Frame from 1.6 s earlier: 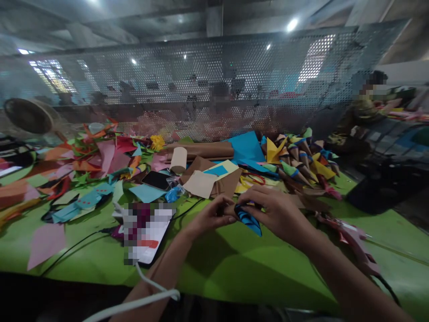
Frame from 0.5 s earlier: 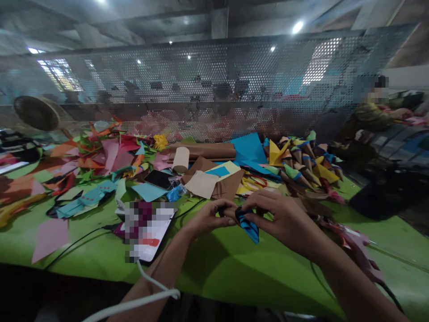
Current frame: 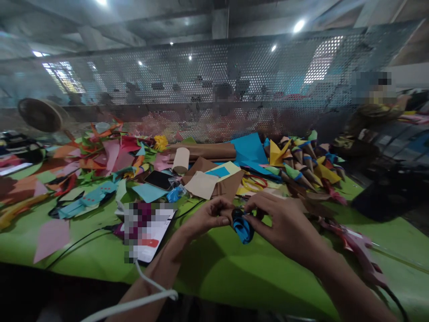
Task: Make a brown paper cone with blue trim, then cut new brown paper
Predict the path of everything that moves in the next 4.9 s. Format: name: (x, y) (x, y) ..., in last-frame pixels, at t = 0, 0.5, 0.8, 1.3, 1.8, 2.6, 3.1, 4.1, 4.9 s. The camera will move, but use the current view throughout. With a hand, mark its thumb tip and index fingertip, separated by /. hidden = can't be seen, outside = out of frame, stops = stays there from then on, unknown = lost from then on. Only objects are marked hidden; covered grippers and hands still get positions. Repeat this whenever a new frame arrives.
brown paper cone with blue trim: (241, 224) (241, 230) (243, 235) (244, 238) (244, 240) (244, 237) (244, 217) (238, 203) (231, 210)
left hand: (230, 222)/(231, 209) (232, 228)/(235, 215) (232, 229)/(236, 217) (233, 229)/(235, 218) (232, 230)/(236, 220) (235, 226)/(239, 222) (236, 224)/(236, 209) (229, 208)/(231, 216) (230, 207)/(232, 200)
right hand: (247, 215)/(248, 215) (246, 218)/(245, 223) (245, 218)/(246, 225) (244, 218)/(244, 225) (242, 220)/(242, 225) (239, 218)/(243, 223) (247, 212)/(241, 213) (244, 193)/(240, 189) (230, 204)/(222, 197)

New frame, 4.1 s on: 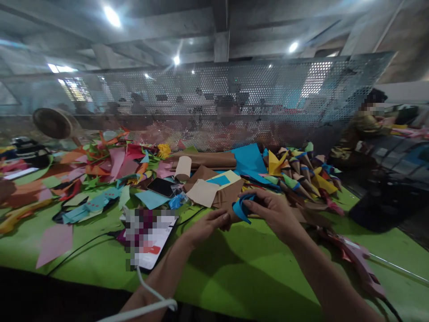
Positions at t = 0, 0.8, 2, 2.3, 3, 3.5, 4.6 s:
brown paper cone with blue trim: (239, 210) (231, 217) (227, 209) stops
left hand: (230, 215)/(231, 224) (231, 214)/(233, 207) unknown
right hand: (244, 201)/(240, 197) (231, 211)/(223, 205) (242, 217)/(234, 222) (238, 217)/(234, 215) (237, 219)/(233, 220) stops

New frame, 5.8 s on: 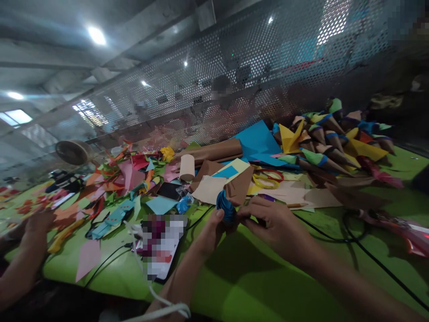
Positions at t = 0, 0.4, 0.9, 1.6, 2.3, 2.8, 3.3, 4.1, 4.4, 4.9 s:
brown paper cone with blue trim: (227, 209) (227, 210) (229, 208) (228, 209) (228, 205) (228, 205) (231, 206) (239, 213) (240, 215) (240, 216)
left hand: (222, 208)/(235, 206) (223, 210)/(235, 206) (225, 210)/(238, 205) (224, 210)/(236, 205) (224, 207)/(235, 203) (225, 207)/(233, 199) (236, 215)/(236, 200) (245, 221)/(243, 213) stops
right hand: (245, 218)/(236, 222) (246, 221)/(237, 224) (249, 221)/(237, 222) (248, 218)/(236, 219) (242, 219)/(237, 222) (242, 220)/(235, 222) (245, 217)/(238, 222) (242, 216)/(235, 198) (241, 217)/(235, 210) (240, 219)/(232, 209)

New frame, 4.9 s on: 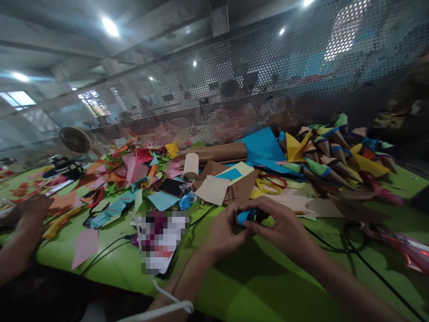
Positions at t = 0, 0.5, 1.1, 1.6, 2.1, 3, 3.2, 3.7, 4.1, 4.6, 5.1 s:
brown paper cone with blue trim: (245, 217) (243, 220) (238, 210) (235, 206) (236, 205) (233, 204) stops
left hand: (251, 225)/(248, 216) (249, 228)/(244, 223) (240, 215)/(243, 209) (236, 211)/(239, 198) (237, 213)/(240, 200) (235, 211)/(236, 205) stops
right hand: (246, 220)/(239, 210) (249, 215)/(244, 213) (252, 211)/(253, 209) (250, 219)/(242, 219) (249, 217)/(244, 219) (250, 215)/(245, 215) (250, 214)/(244, 214) (249, 218)/(240, 217) (250, 221)/(240, 219) (250, 215)/(241, 214) (250, 216)/(242, 216)

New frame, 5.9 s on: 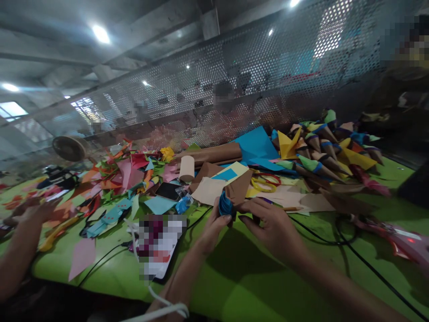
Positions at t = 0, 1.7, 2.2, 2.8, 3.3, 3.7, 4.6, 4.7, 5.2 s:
pink hot glue gun: (396, 238) (396, 238) (411, 254) outside outside (356, 252) (264, 229) (264, 228) (266, 223)

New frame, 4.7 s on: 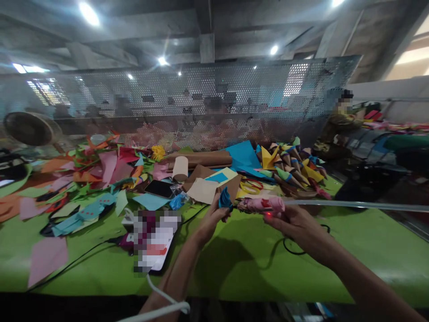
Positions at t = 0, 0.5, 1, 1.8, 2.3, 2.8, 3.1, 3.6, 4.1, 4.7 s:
pink hot glue gun: (267, 207) (267, 205) (266, 205) (291, 199) (380, 223) (374, 226) (369, 229) stops
right hand: (262, 216)/(261, 218) (264, 215)/(267, 223) (263, 214)/(263, 220) (285, 208)/(284, 218) (370, 223)/(373, 234) (331, 206)/(326, 208) (245, 206)/(241, 208) (239, 207)/(235, 211) (237, 207)/(234, 213) (238, 210)/(235, 214)

